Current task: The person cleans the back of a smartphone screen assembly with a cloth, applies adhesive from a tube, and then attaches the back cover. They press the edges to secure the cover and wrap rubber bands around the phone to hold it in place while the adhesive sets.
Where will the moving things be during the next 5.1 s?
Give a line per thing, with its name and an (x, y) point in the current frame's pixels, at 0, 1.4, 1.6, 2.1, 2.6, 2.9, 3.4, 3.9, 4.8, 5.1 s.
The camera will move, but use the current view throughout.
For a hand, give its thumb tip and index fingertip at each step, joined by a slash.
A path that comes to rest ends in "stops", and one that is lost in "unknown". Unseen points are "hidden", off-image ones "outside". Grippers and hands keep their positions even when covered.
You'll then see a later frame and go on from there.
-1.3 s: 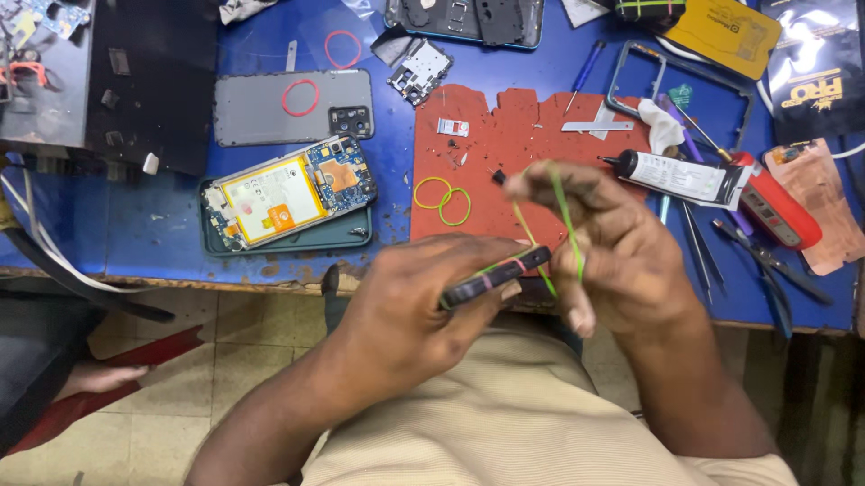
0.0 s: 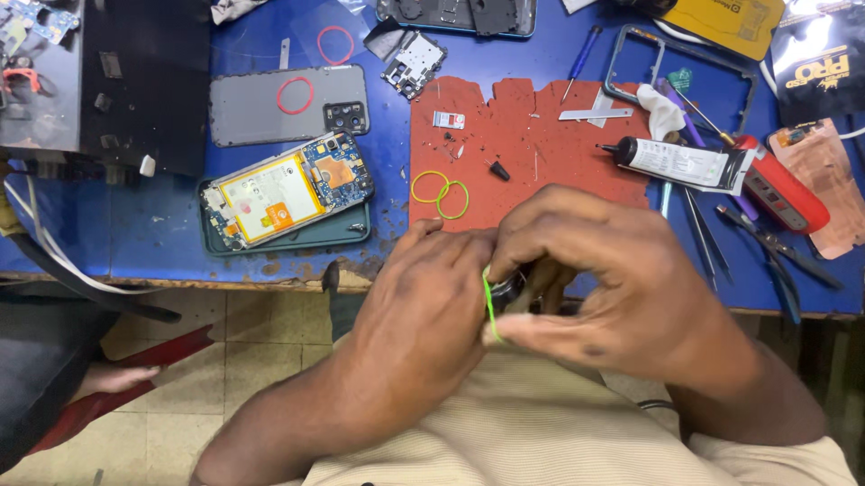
smartphone with lit screen: (506, 288) (355, 223) (322, 232) (335, 257) (398, 253) (416, 281) (448, 270) (495, 291) (456, 253) (477, 251)
green rubber band: (489, 304) (335, 179) (301, 194) (323, 221) (400, 217) (418, 248) (454, 247) (519, 284) (452, 244) (488, 240)
green rubber band: (453, 200) (453, 200) (453, 200) (447, 209) (482, 215) (508, 219) (560, 227) (467, 285) (528, 201) (429, 297)
left hand: (484, 316)/(502, 257) (263, 191)/(357, 143) (259, 217)/(341, 156) (357, 262)/(377, 199) (415, 271)/(429, 220) (420, 296)/(448, 246) (453, 298)/(478, 247) (464, 318)/(468, 297) (452, 285)/(457, 223) (459, 286)/(448, 255)
right hand: (504, 326)/(504, 263) (551, 201)/(557, 187) (482, 234)/(479, 214) (456, 229)/(463, 216) (589, 230)/(575, 280) (492, 247)/(491, 225) (574, 241)/(554, 202) (482, 314)/(469, 271) (620, 186)/(546, 143) (474, 358)/(479, 328)

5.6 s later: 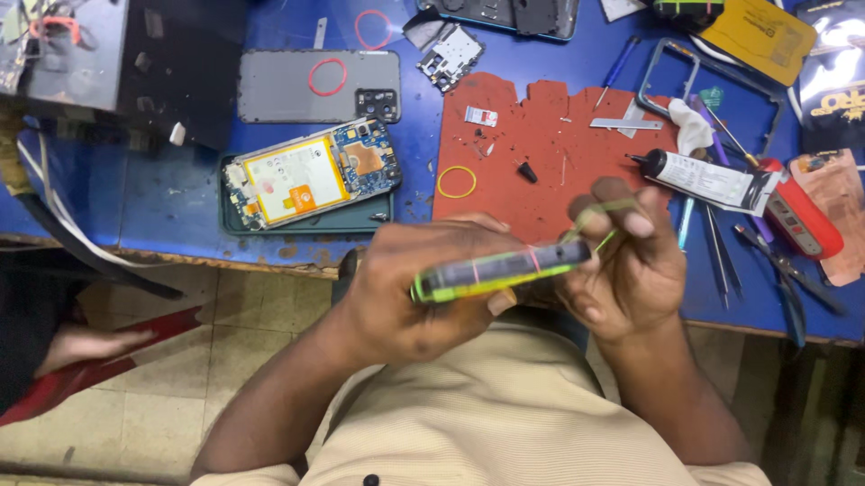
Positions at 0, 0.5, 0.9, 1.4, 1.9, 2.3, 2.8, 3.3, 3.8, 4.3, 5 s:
smartphone with lit screen: (500, 273) (510, 263) (479, 226) (474, 228) (454, 283) (422, 298) (372, 268) (402, 282) (439, 289) (458, 288) (462, 280)
green rubber band: (480, 286) (531, 256) (499, 167) (488, 169) (385, 307) (398, 356) (383, 327) (394, 337) (423, 348) (443, 350) (451, 343)
green rubber band: (604, 223) (481, 268) (489, 222) (475, 226) (453, 276) (414, 326) (379, 297) (403, 312) (432, 320) (452, 319) (460, 312)
yellow rubber band: (457, 181) (457, 181) (457, 181) (457, 181) (457, 181) (457, 181) (447, 180) (473, 247) (508, 233) (516, 239) hidden
left hand: (502, 303)/(520, 256) (462, 263)/(470, 230) (461, 212)/(498, 178) (411, 204)/(487, 183) (266, 278)/(424, 226) (436, 294)/(455, 249) (380, 251)/(407, 229) (417, 277)/(439, 225) (438, 263)/(455, 205) (452, 247)/(476, 226) (460, 241)/(473, 213)
right hand: (647, 219)/(633, 234) (493, 291)/(497, 237) (565, 220)/(575, 206) (539, 237)/(537, 231) (532, 254)/(531, 205) (455, 212)/(442, 182) (452, 202)/(467, 182) (490, 232)/(502, 216) (507, 254)/(497, 222) (499, 249)/(499, 240) (498, 257)/(496, 231)

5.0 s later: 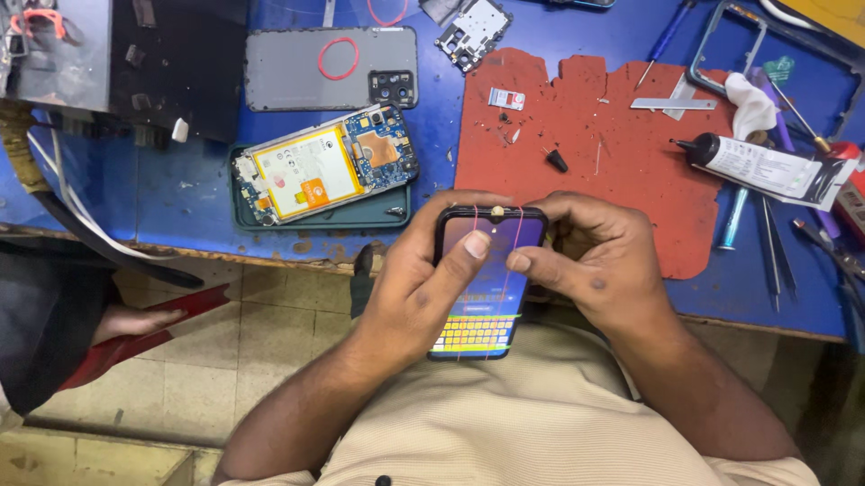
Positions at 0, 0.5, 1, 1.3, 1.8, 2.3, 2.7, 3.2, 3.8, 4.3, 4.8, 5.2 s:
smartphone with lit screen: (484, 281) (497, 272) (503, 271) (499, 275) (527, 247) (465, 256) (537, 264) (478, 276) (536, 275) (460, 229) (438, 231) (373, 243)
green rubber band: (470, 350) (483, 334) (484, 330) (474, 336) (456, 329) (440, 322) (443, 331) (447, 342) (469, 318) (487, 300) (484, 291) (438, 295)
green rubber band: (481, 317) (492, 307) (496, 305) (487, 304) (472, 301) (456, 298) (460, 306) (465, 317) (471, 289) (476, 266) (485, 263) (421, 269)
yellow rubber band: hidden hidden hidden hidden (618, 223) (565, 228) (591, 223) (559, 244) (521, 286) (446, 174) (406, 193) (324, 214)
left hand: (482, 241)/(497, 209) (482, 242)/(485, 209) (496, 248)/(495, 211) (513, 275)/(520, 184) (525, 271)/(514, 257) (480, 250)/(497, 207) (527, 292)/(546, 241) (496, 270)/(515, 234) (503, 299)/(514, 258) (460, 199)/(490, 166) (461, 250)/(481, 199) (391, 261)/(415, 216)
right hand: (524, 255)/(521, 227) (531, 246)/(531, 226) (536, 251)/(533, 229) (537, 258)/(536, 239) (602, 266)/(628, 152) (729, 212)/(716, 252) (624, 256)/(593, 180) (728, 236)/(716, 277) (542, 295)/(542, 242) (532, 263)/(539, 223) (501, 275)/(508, 241) (473, 259)/(470, 232)

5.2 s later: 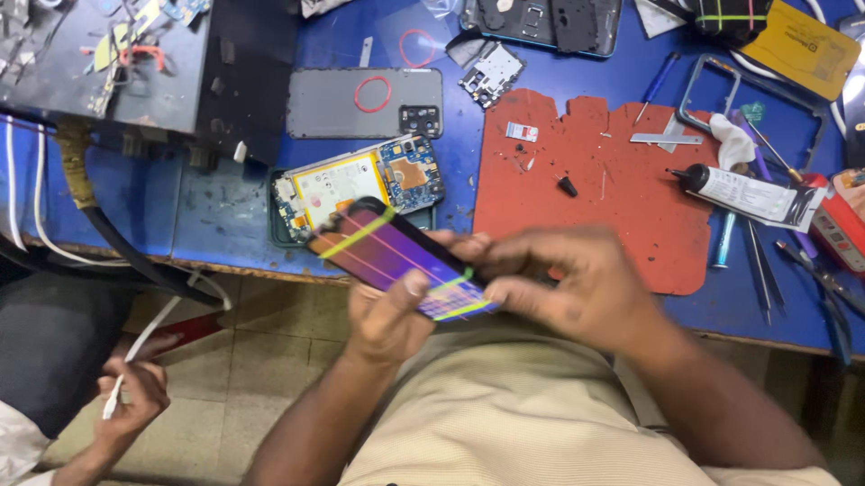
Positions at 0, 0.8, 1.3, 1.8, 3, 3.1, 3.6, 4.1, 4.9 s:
smartphone with lit screen: (401, 261) (344, 269) (439, 270) (551, 297) (524, 279) (518, 292) (555, 342) (537, 261) (502, 294)
green rubber band: (464, 309) (395, 326) (455, 334) hidden hidden hidden hidden hidden (493, 366)
green rubber band: (447, 285) (380, 297) (456, 304) hidden hidden hidden hidden hidden (497, 322)
yellow rubber band: (358, 234) (307, 231) (428, 227) (556, 293) (527, 272) (519, 278) (549, 337) (549, 255) (512, 226)
red rubber band: (372, 94) (359, 86) (517, 251) (515, 295) (547, 303) (573, 294) (633, 278) (572, 273) (504, 268)
left hand: (420, 277)/(441, 236) (365, 279)/(385, 225) (451, 287)/(478, 245) (515, 329)/(521, 296) (536, 314)/(538, 291) (541, 321)/(545, 298) (554, 346)/(576, 295) (538, 302)/(536, 238) (449, 234)/(545, 265)
right hand: (495, 276)/(491, 251) (374, 96)/(390, 75) (549, 255)/(563, 219) (546, 320)/(562, 262) (598, 326)/(616, 321) (652, 298)/(665, 305) (657, 329)/(616, 270) (600, 279)/(646, 246) (578, 287)/(569, 274)

